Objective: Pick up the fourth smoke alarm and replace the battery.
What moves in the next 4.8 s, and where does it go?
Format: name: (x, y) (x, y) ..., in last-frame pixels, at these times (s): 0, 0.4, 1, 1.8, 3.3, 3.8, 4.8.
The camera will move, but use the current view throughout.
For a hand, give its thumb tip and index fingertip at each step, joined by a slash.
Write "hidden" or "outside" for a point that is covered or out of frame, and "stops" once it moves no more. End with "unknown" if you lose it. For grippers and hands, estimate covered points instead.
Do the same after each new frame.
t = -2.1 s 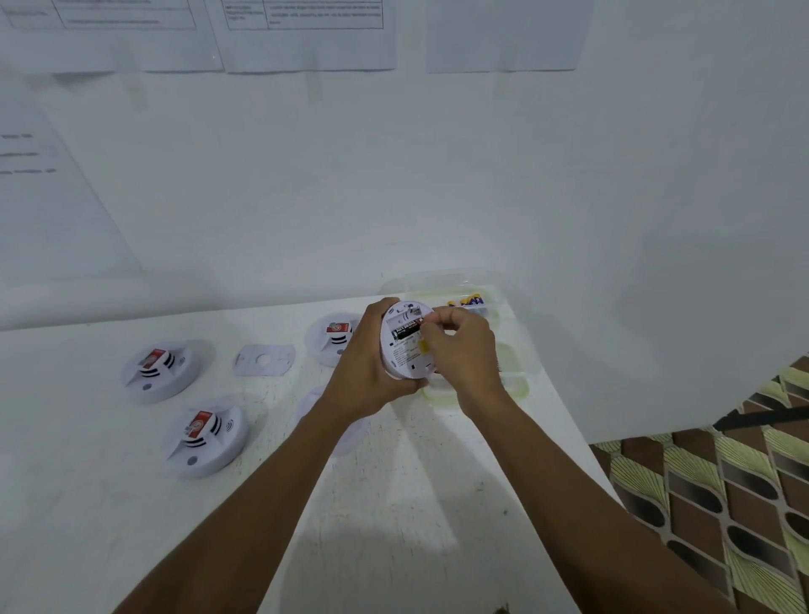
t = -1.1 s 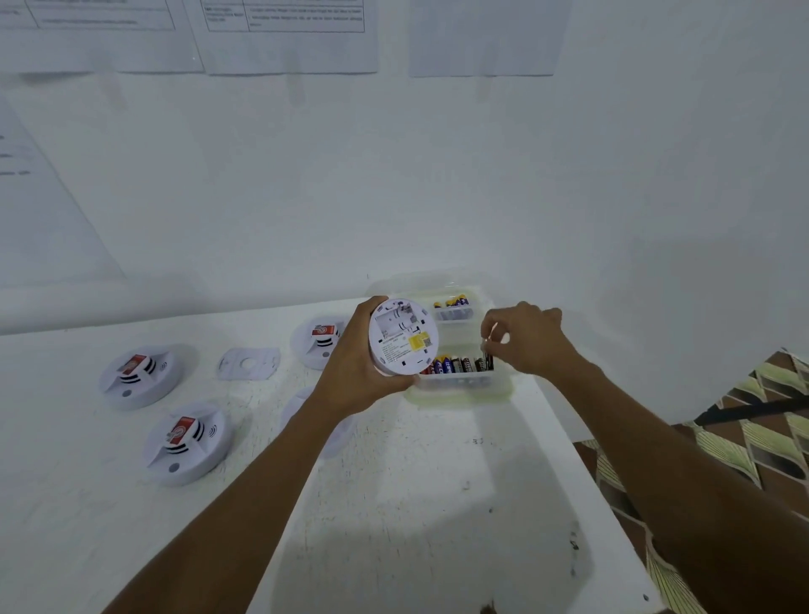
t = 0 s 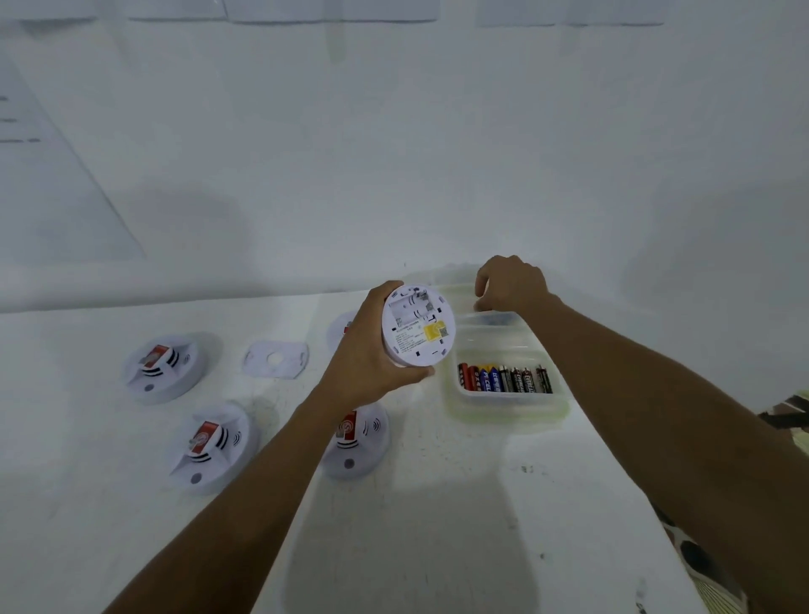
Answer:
white round smoke alarm: (418, 325) (427, 325) (435, 331) (440, 324) (376, 356) (267, 366) (172, 352)
white mounting plate: (274, 358) (274, 358) (274, 358) (274, 358) (274, 358) (273, 346) (268, 316)
blue and yellow AA battery: hidden (462, 278) (434, 319) (435, 313) (366, 342) (262, 352) (168, 341)
blue and yellow AA battery: hidden hidden hidden (496, 304) (371, 328) (260, 340) (163, 329)
left hand: (436, 372)/(409, 292) (445, 370)/(421, 292) (471, 369)/(435, 296) (459, 369)/(433, 287) (398, 397)/(370, 314) (284, 418)/(259, 328) (203, 399)/(163, 313)
right hand: (475, 310)/(479, 299) (468, 264)/(471, 261) (459, 317)/(451, 307) (495, 303)/(490, 292) (350, 338)/(373, 288) (284, 334)/(292, 303) (276, 301)/(282, 278)

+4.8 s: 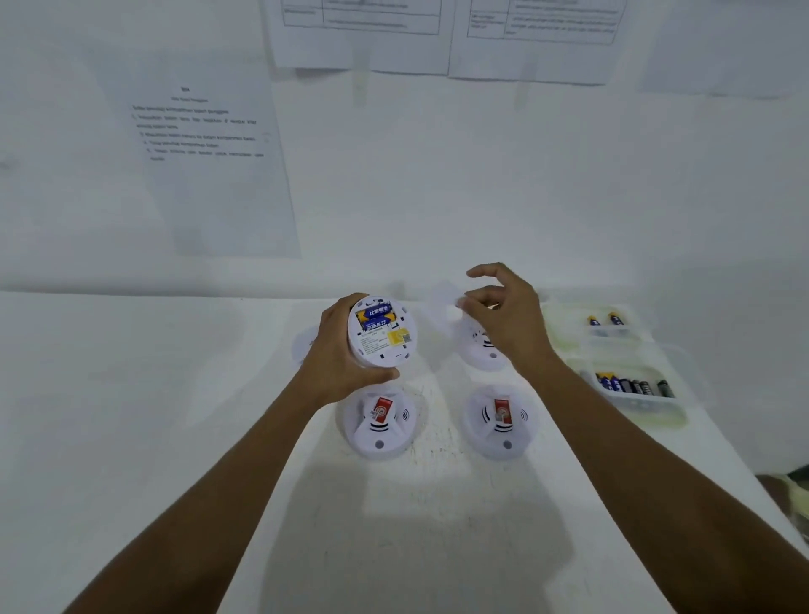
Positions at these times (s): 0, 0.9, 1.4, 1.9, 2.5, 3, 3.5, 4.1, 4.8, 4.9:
white round smoke alarm: (380, 332) (440, 338) (446, 335) (448, 337) (449, 327) (459, 330) (458, 330) (461, 337) stops
white mounting plate: (449, 310) (451, 335) (455, 331) (455, 332) hidden hidden hidden hidden hidden hidden
left hand: (402, 374)/(376, 299) (474, 376)/(446, 312) (481, 366)/(442, 305) (478, 372)/(448, 307) (477, 357)/(435, 299) (456, 329)/(440, 292) (448, 337)/(439, 298) (453, 344)/(445, 306) (448, 348)/(442, 311) (447, 351)/(440, 314)
right hand: (461, 298)/(468, 279) (440, 346)/(452, 321) (438, 338)/(453, 307) (445, 325)/(462, 316) (460, 327)/(458, 306) (461, 352)/(471, 309) (457, 351)/(478, 306) (463, 358)/(478, 313) (477, 350)/(479, 314) (477, 352)/(478, 316)

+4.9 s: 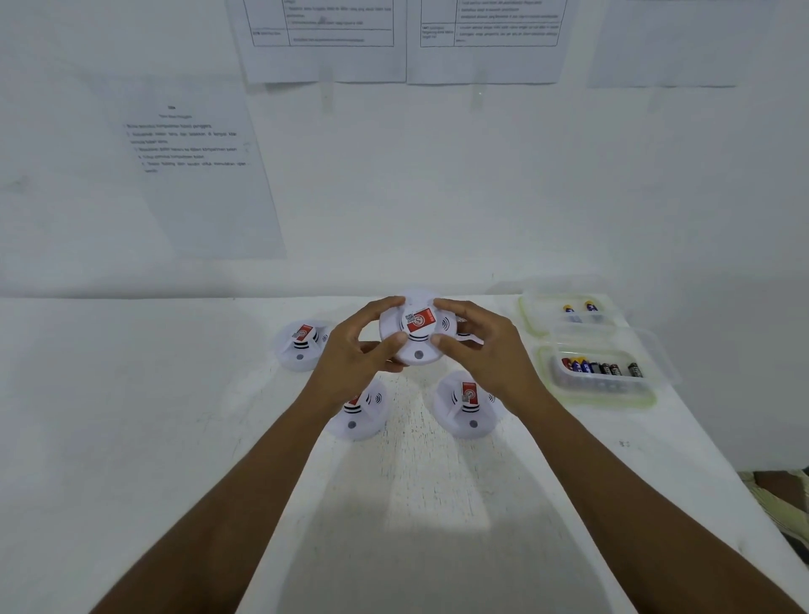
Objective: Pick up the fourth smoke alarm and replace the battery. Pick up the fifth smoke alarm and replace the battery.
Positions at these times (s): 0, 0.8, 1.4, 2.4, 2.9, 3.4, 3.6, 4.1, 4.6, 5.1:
white round smoke alarm: (418, 327) (416, 336) (411, 325) (407, 309) (401, 306) (394, 306) (390, 308) (378, 325) (392, 322) (392, 322)
left hand: (405, 334)/(401, 301) (405, 341)/(400, 306) (402, 333)/(399, 300) (402, 331)/(395, 293) (399, 331)/(390, 294) (392, 330)/(386, 294) (388, 333)/(382, 298) (375, 338)/(370, 315) (423, 339)/(415, 302) (465, 342)/(453, 311)
right hand: (434, 334)/(437, 302) (433, 339)/(435, 307) (429, 333)/(431, 301) (421, 332)/(426, 295) (416, 333)/(422, 297) (413, 333)/(415, 298) (408, 335)/(410, 300) (394, 343)/(393, 319) (469, 309)/(458, 298) (482, 345)/(475, 311)

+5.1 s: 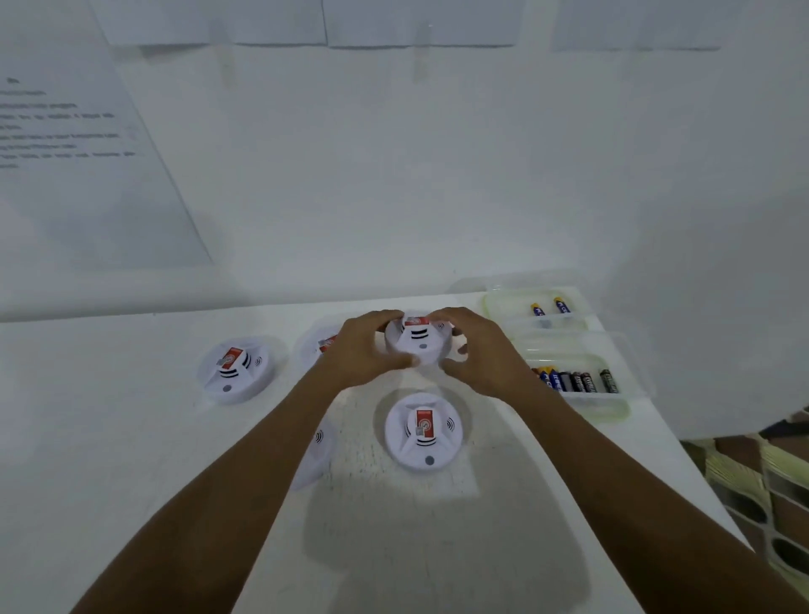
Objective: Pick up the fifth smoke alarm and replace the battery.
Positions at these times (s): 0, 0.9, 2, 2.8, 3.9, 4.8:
white round smoke alarm: (418, 338) (415, 372) (401, 370) (345, 353) (393, 350) (453, 352)
white mounting plate: hidden (416, 361) (408, 356) (440, 349) hidden hidden
black AA battery: hidden hidden hidden (339, 327) (400, 318) (519, 328)
black AA battery: hidden hidden hidden (343, 337) hidden (443, 333)
left hand: (419, 361)/(406, 321) (428, 424)/(403, 314) (425, 404)/(407, 323) (373, 395)/(341, 312) (433, 383)/(406, 333) (469, 397)/(432, 305)
right hand: (440, 361)/(431, 322) (443, 367)/(436, 331) (390, 373)/(418, 316) (455, 333)/(432, 310) (389, 322)/(408, 333) (515, 311)/(516, 287)

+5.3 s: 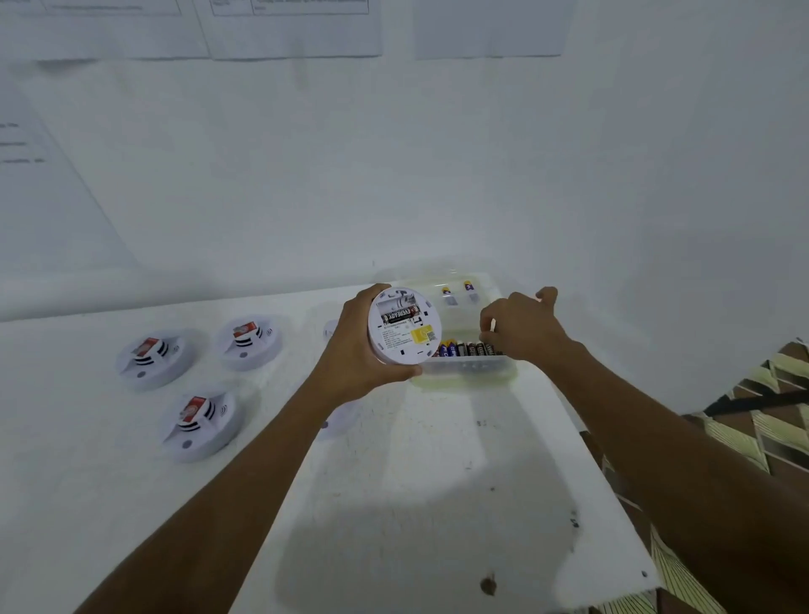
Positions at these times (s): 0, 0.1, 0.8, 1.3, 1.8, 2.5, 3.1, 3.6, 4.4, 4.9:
white round smoke alarm: (404, 325) (408, 328) (420, 335) (413, 333) (414, 327) (401, 301) (395, 295) (380, 295) (377, 294) (371, 288)
black AA battery: (401, 314) (403, 317) (417, 322) (410, 319) (487, 343) stops
blue and yellow AA battery: (469, 286) (469, 286) (469, 286) (469, 286) (469, 286) (470, 289) (450, 295) (435, 288) (380, 289) (367, 284)
left hand: (422, 373)/(392, 291) (427, 377)/(395, 293) (446, 370)/(422, 303) (445, 367)/(418, 304) (430, 372)/(398, 294) (419, 340)/(389, 270) (409, 334)/(381, 267) (397, 334)/(367, 268) (408, 319)/(383, 271) (389, 325)/(357, 259)
right hand: (482, 327)/(489, 334) (489, 318)/(490, 325) (442, 321)/(436, 318) (427, 305)/(434, 308) (482, 335)/(485, 334) (471, 281)/(460, 278) (453, 289)/(451, 278) (435, 283)/(433, 274) (393, 285)/(390, 278) (423, 278)/(427, 273)

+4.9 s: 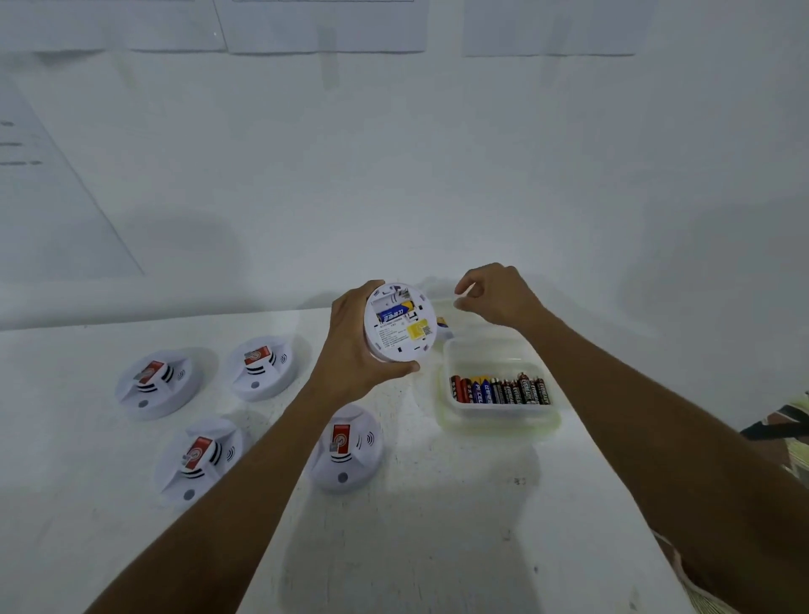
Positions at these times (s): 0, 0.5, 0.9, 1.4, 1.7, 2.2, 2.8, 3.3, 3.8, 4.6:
white round smoke alarm: (401, 322) (390, 323) (411, 335) (388, 369) (348, 373) (259, 352) (290, 360) (300, 362) (276, 370) (305, 361)
white mounting plate: hidden hidden hidden hidden hidden (358, 361) (346, 342) (301, 360) (293, 361) hidden
blue and yellow AA battery: (394, 311) (385, 313) (406, 325) (381, 356) (339, 364) (254, 342) (282, 350) hidden hidden hidden
blue and yellow AA battery: (442, 322) (446, 313) (430, 302) (378, 352) (321, 359) (222, 337) (253, 345) hidden hidden hidden
left hand: (421, 367)/(385, 287) (410, 364)/(379, 291) (436, 375)/(405, 307) (411, 407)/(382, 326) (371, 397)/(340, 334) (276, 401)/(257, 322) (309, 407)/(289, 329) (327, 399)/(309, 332) (306, 403)/(291, 327) (293, 374)/(287, 324)
right hand: (456, 304)/(459, 298) (445, 314)/(446, 302) (434, 304)/(436, 294) (367, 352)/(385, 312) (332, 348)/(355, 317) (366, 382)/(358, 351) (359, 321)/(366, 301) (292, 369)/(310, 343) (275, 365)/(300, 333) (334, 331)/(325, 321)

